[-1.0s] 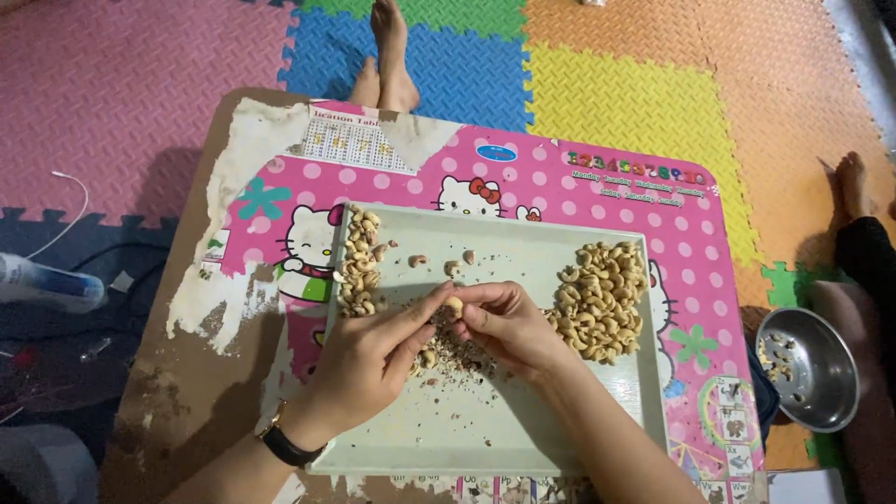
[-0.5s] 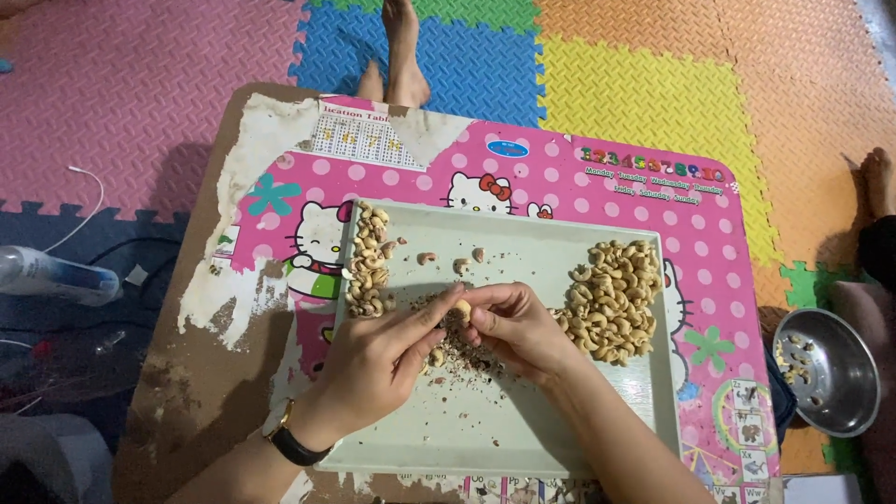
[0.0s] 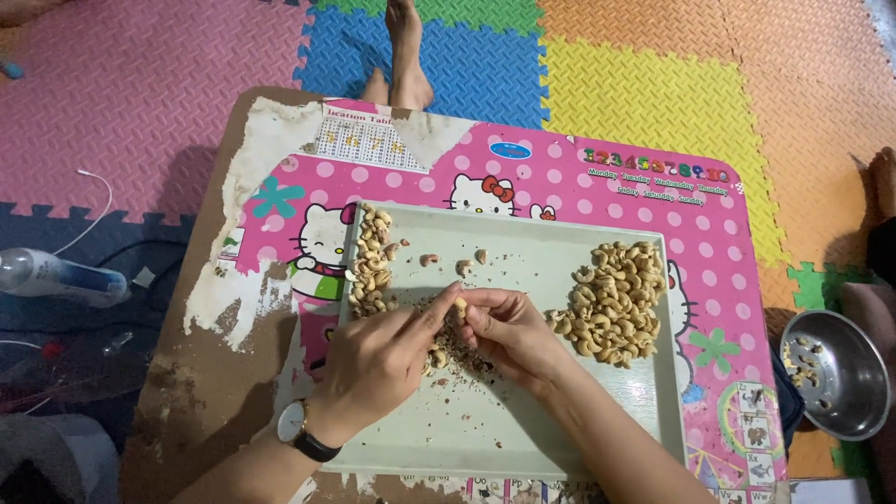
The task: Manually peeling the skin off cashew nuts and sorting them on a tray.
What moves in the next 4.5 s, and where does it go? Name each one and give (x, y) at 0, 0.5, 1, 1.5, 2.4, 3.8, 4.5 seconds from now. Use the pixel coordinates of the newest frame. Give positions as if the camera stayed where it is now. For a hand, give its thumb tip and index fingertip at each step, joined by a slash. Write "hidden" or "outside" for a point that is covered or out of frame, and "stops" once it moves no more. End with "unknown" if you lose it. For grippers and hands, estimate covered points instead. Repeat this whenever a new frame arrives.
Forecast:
left hand: (421, 320)/(453, 281) (434, 335)/(456, 286) (429, 337)/(459, 290) (432, 332)/(457, 286) (413, 321)/(454, 287) (430, 327)/(459, 284) (418, 327)/(455, 289)

